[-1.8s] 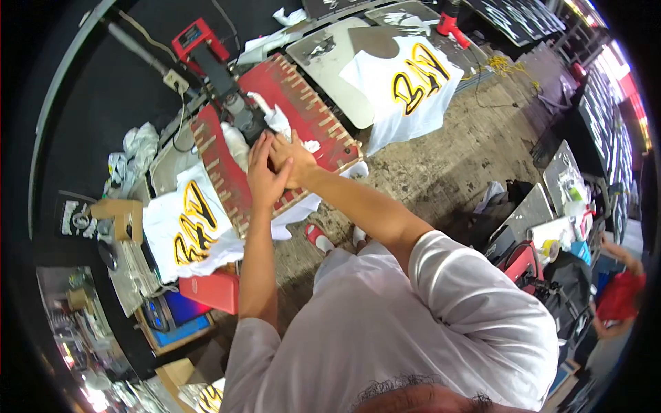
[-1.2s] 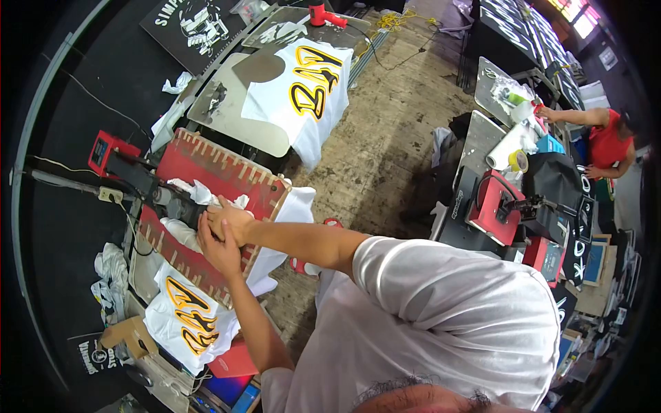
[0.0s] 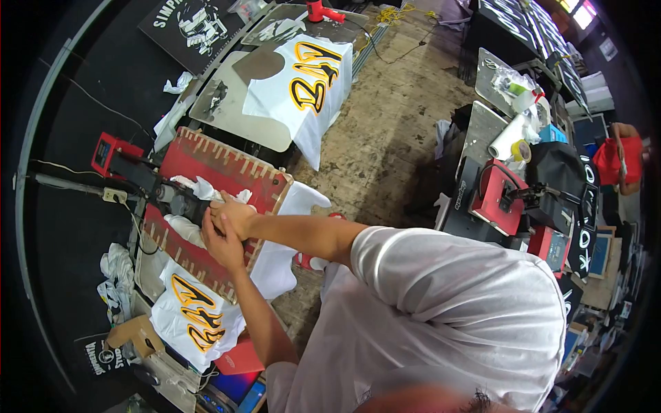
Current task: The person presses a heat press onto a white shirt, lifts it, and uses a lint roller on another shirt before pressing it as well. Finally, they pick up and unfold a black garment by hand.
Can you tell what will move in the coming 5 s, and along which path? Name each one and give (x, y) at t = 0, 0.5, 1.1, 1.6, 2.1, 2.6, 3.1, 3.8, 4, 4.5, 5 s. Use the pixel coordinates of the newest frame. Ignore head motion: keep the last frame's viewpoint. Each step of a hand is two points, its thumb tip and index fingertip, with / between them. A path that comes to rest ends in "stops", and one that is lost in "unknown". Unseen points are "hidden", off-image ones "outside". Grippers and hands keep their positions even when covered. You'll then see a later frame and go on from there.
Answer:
red heat press upper plate with handle: (212, 206) (212, 208) (195, 223) (197, 235) (201, 236) (199, 240) (203, 231) (199, 239) stops
left hand: (223, 214)/(208, 207) (223, 213)/(208, 208) (219, 220)/(200, 215) (218, 222)/(199, 220) stops
right hand: (230, 230)/(220, 221) (228, 229)/(222, 222) (221, 228)/(209, 215) (218, 233)/(206, 219) (225, 226)/(211, 214) (223, 229)/(212, 218) (224, 228)/(212, 215) (225, 227)/(211, 215) (226, 226)/(213, 214) (223, 231)/(211, 218) (220, 231)/(210, 220)

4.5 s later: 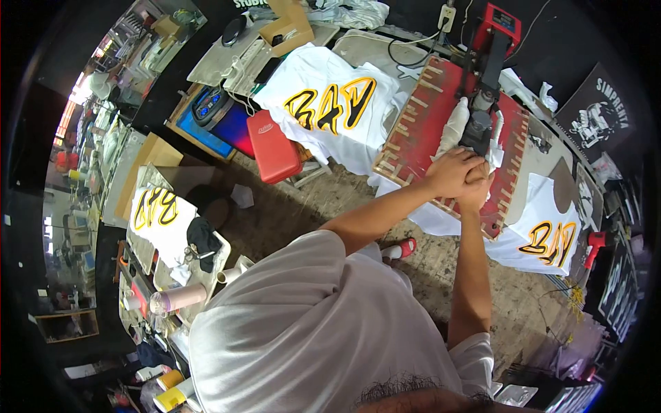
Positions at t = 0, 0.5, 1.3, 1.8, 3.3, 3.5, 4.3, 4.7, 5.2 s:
left hand: (480, 183)/(482, 157) (481, 182)/(481, 157) (492, 142)/(486, 111) (487, 144)/(490, 115) unknown

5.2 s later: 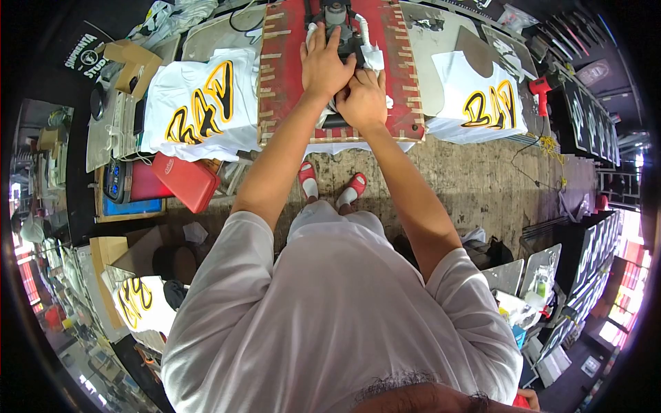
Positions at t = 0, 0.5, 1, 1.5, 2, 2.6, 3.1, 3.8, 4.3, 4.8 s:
red heat press upper plate with handle: (340, 69) (340, 69) (342, 72) (358, 70) (351, 37) stops
left hand: (355, 51)/(335, 21) (339, 29)/(326, 31) (339, 20)/(318, 26) (342, 144)/(327, 110) (344, 215)/(343, 209) (339, 187)/(333, 190) (305, 187)/(300, 195) (209, 115)/(215, 121) (170, 25)/(168, 27) (167, 22)/(167, 24)
right hand: (345, 86)/(349, 76) (328, 99)/(343, 103) (333, 99)/(347, 107) (358, 159)/(362, 129) (380, 229)/(383, 220) (416, 240)/(415, 239) (403, 230)/(404, 235) (277, 166)/(276, 157) (221, 134)/(229, 129) (245, 171)/(252, 170)

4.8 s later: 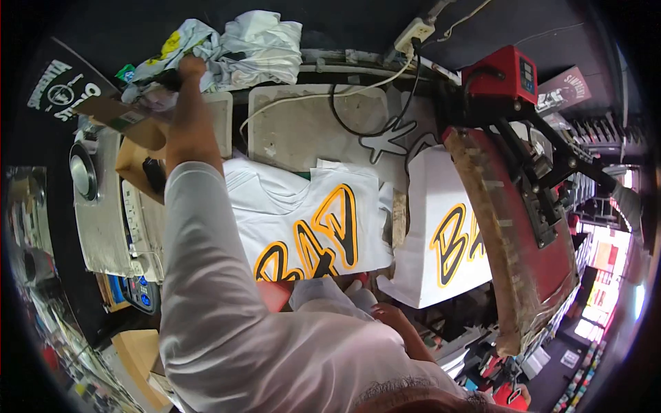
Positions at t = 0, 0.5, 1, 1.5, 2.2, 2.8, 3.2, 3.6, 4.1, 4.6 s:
white lint roll: hidden hidden (203, 55) (440, 309) (499, 361) (532, 334) (562, 319) (543, 355) (539, 368) hidden
left hand: (199, 57)/(196, 59) (196, 60)/(195, 62) (223, 47)/(204, 44) (440, 327)/(455, 304) (500, 364)/(506, 356) (534, 340)/(539, 333) (539, 306)/(544, 288) (482, 260)/(482, 249) (474, 259)/(474, 244) (479, 258)/(474, 246)
right hand: (371, 312)/(371, 306) (384, 312)/(383, 312) (376, 310)/(375, 308) (426, 322)/(430, 300) (490, 367)/(493, 358) (524, 340)/(528, 330) (560, 326)/(559, 320) (543, 357)/(541, 357) (538, 370)/(536, 368) (544, 339)/(543, 335)

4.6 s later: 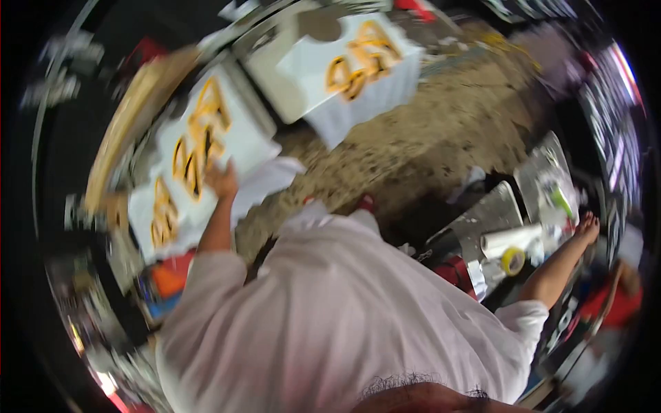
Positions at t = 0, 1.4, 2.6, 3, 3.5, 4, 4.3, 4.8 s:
white shirt with BAD print: (212, 139) (203, 156) (206, 163) (206, 163) (206, 163) (217, 153) stops
white lint roll: hidden hidden (238, 351) (184, 257) (173, 203) (193, 209) (181, 201) (183, 196)
left hand: (229, 158)/(208, 154) (183, 220)/(187, 220) (228, 352)/(231, 368) (177, 260)/(181, 261) (169, 207)/(167, 200) (188, 219)/(189, 218) stops
right hand: (595, 216)/(592, 210) (256, 144)/(271, 144) (248, 126)/(249, 127) (217, 153)/(217, 151) (174, 199)/(180, 194) (191, 203)/(197, 202) (178, 192)/(183, 193) (179, 187)/(185, 187)

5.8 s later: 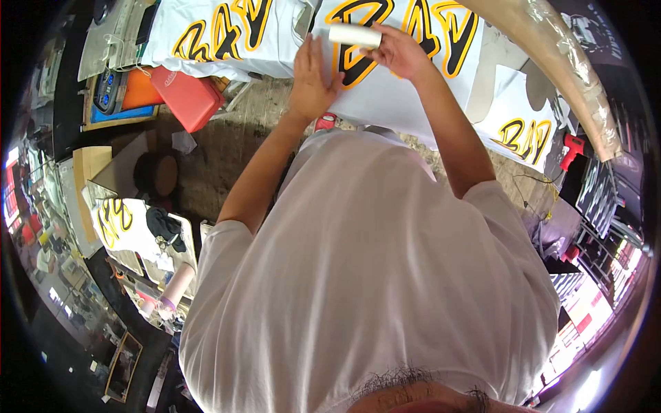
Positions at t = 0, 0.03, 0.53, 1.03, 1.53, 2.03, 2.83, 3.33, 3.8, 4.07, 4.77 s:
white shirt with BAD print: (398, 62) (398, 62) (398, 62) (398, 62) (398, 62) (398, 62) (398, 62) (398, 62) (394, 54) (395, 59) (373, 98)
white lint roll: (355, 36) (357, 28) (406, 23) (439, 36) (467, 51) (481, 53) (190, 251) hidden hidden hidden hidden
left hand: (341, 72)/(320, 39) (346, 73)/(322, 38) (366, 71)/(352, 37) (373, 71)/(360, 37) (375, 82)/(366, 47) (360, 90)/(363, 73) (185, 242)/(185, 251) (175, 235)/(175, 256) (308, 58)/(309, 60) (304, 68)/(318, 74) (281, 142)/(284, 139)
right hand: (376, 22)/(361, 27) (376, 15)/(361, 21) (429, 26)/(413, 22) (468, 47)/(451, 36) (487, 59)/(473, 47) (502, 58)/(487, 45) (367, 58)/(364, 53) (411, 59)/(436, 39) (467, 88)/(469, 86) (458, 124)/(451, 118) (417, 182)/(416, 178)

